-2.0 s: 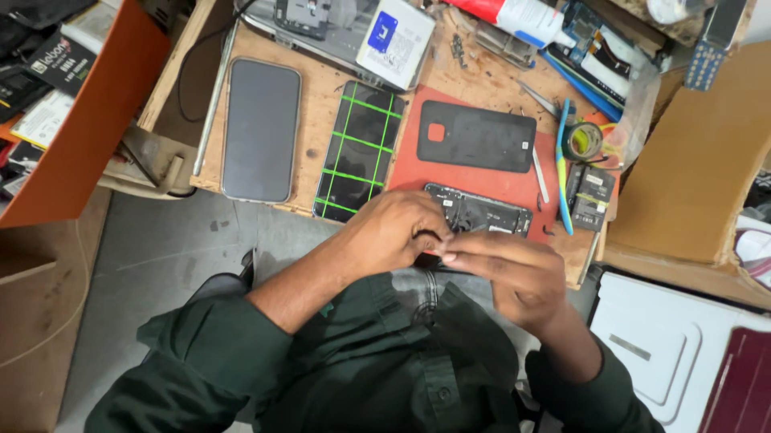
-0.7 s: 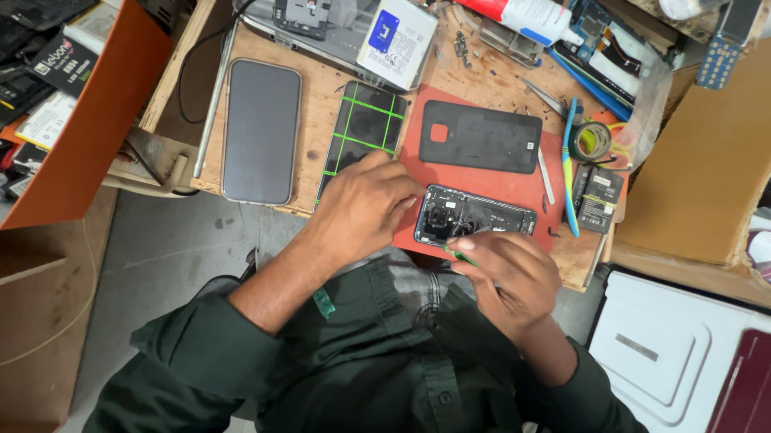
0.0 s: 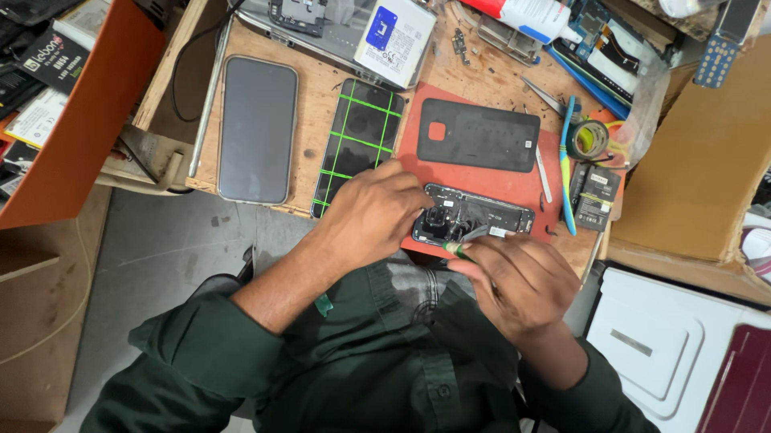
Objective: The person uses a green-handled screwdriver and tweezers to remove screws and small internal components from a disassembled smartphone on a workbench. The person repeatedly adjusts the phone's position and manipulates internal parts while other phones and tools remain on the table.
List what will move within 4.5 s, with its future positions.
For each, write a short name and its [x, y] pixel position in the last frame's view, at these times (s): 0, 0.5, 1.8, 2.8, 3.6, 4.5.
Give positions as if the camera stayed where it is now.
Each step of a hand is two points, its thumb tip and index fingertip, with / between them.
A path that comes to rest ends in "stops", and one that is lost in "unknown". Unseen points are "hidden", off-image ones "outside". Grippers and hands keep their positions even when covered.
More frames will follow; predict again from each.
green-handled screwdriver: [457, 250] [538, 182] [521, 190] stops
metal tweezers: [543, 176] [543, 176] [543, 176] [543, 176] [544, 175] [459, 246]
left hand: [412, 216]/[426, 206] [429, 245]/[417, 205] [415, 222]/[434, 187] [420, 230]/[433, 199] [427, 226]/[430, 206] [410, 218]/[435, 199]
right hand: [452, 255]/[470, 244] [570, 187]/[580, 183] [486, 249]/[478, 238] [432, 253]/[423, 240] [550, 185]/[558, 172] [486, 258]/[481, 245]

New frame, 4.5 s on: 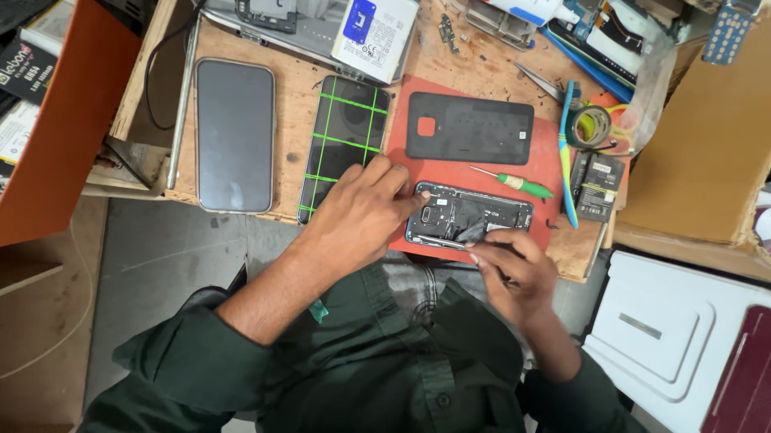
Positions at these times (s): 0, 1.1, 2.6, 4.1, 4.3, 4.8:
metal tweezers: [452, 244] [435, 251] [428, 252] [433, 258] [429, 253] [427, 252]
left hand: [398, 218]/[423, 198] [403, 231]/[422, 198] [404, 234]/[422, 198] [402, 229]/[421, 202] stops
right hand: [480, 255]/[475, 242] [469, 279]/[455, 255] [456, 269]/[441, 247] [437, 270]/[436, 252] [445, 269]/[437, 250] [444, 267]/[435, 247]

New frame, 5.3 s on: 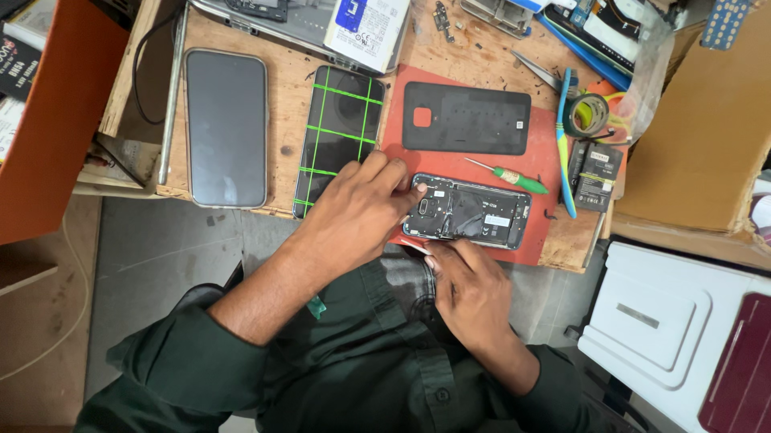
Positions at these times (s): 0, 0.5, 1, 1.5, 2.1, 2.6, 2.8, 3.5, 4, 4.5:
metal tweezers: [418, 245] [421, 244] [422, 237] [423, 239] [427, 236] [422, 235] [423, 233] [454, 218] [420, 232] [411, 239]
left hand: [400, 219]/[419, 194] [400, 222]/[420, 193] [401, 219]/[415, 190] [392, 243]/[418, 189] [396, 247]/[418, 186] [399, 246]/[419, 185] [400, 245]/[419, 185] [402, 248]/[436, 167] [408, 245]/[431, 129] [414, 247]/[429, 129]
right hand: [435, 258]/[430, 243] [436, 263]/[428, 242] [444, 253]/[433, 238] [458, 260]/[435, 237] [460, 259]/[437, 237] [462, 259]/[434, 237] [462, 258]/[436, 236] [469, 233]/[457, 215] [440, 251]/[429, 231] [436, 255]/[424, 238]

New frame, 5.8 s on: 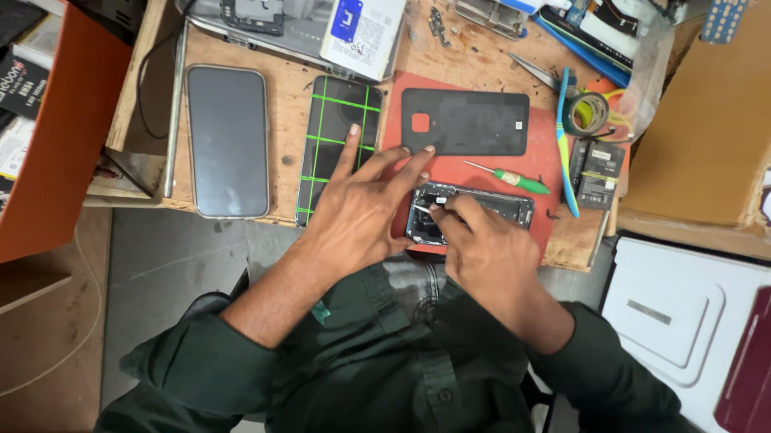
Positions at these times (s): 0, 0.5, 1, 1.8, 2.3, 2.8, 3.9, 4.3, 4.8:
metal tweezers: [425, 210] [426, 210] [427, 211] [424, 219] [431, 201] [428, 201] [429, 206] [436, 197] [437, 194]
right hand: [452, 241]/[434, 215] [454, 245]/[436, 211] [459, 236]/[435, 209] [456, 246]/[432, 214] [461, 227]/[438, 202] [462, 225]/[438, 199] [453, 227]/[435, 205] [469, 205]/[451, 190] [458, 197]/[453, 191]

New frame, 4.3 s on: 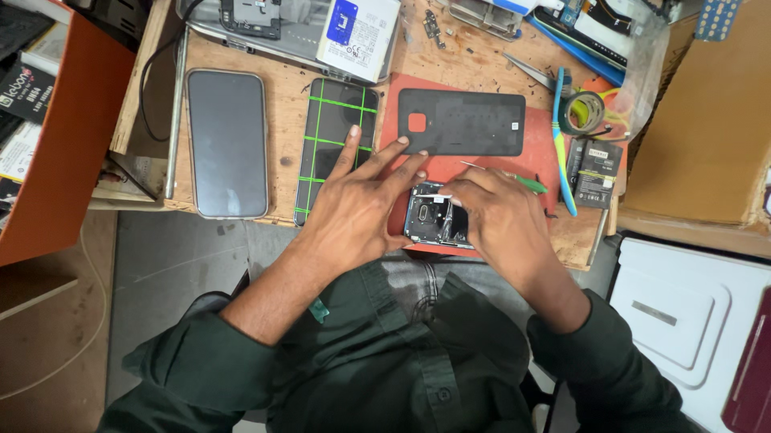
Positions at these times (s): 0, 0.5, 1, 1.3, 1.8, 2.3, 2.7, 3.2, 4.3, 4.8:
metal tweezers: [432, 196] [433, 194] [433, 192] [444, 195] [435, 200] [437, 195] [441, 199] [441, 201] [431, 219] [432, 218]
right hand: [465, 204]/[447, 190] [455, 197]/[449, 191] [452, 194]/[448, 191] [446, 203]/[449, 190] [442, 203]/[448, 195] [445, 196]/[449, 189] [447, 203]/[446, 194] [444, 208]/[447, 196] [453, 228]/[440, 214] [448, 228]/[441, 215]

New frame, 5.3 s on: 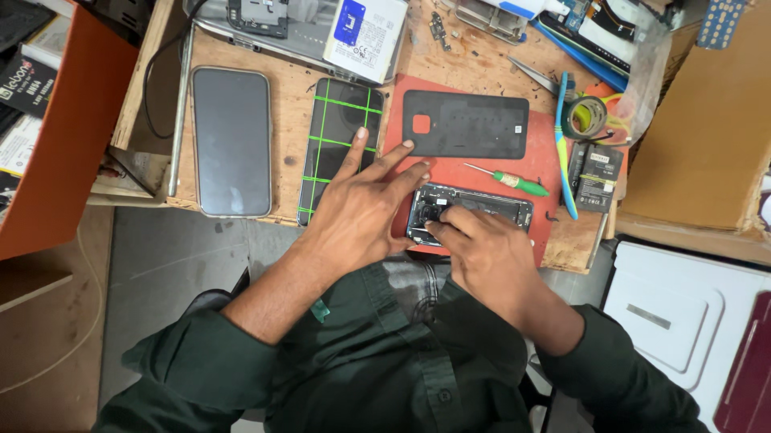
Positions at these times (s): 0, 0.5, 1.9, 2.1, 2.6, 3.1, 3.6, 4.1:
metal tweezers: [423, 230] [418, 234] [564, 220] [527, 233] [498, 212] [488, 238] [479, 239] [471, 249]
disassembled smartphone with exposed internals: [470, 218] [467, 217] [473, 212] [473, 212] [470, 213] [476, 201] [473, 200] [468, 205]
left hand: [407, 245]/[425, 169] [404, 246]/[423, 170] [419, 293]/[427, 286] [437, 331]/[416, 310] [435, 274]/[437, 238] [424, 257]/[432, 230] [425, 255]/[432, 234] [420, 259]/[426, 240]
right hand: [455, 251]/[430, 226] [447, 257]/[426, 232] [573, 233]/[583, 218] [537, 235]/[534, 207] [486, 224]/[497, 177] [464, 227]/[473, 218] [449, 222]/[458, 214] [445, 222]/[451, 217]

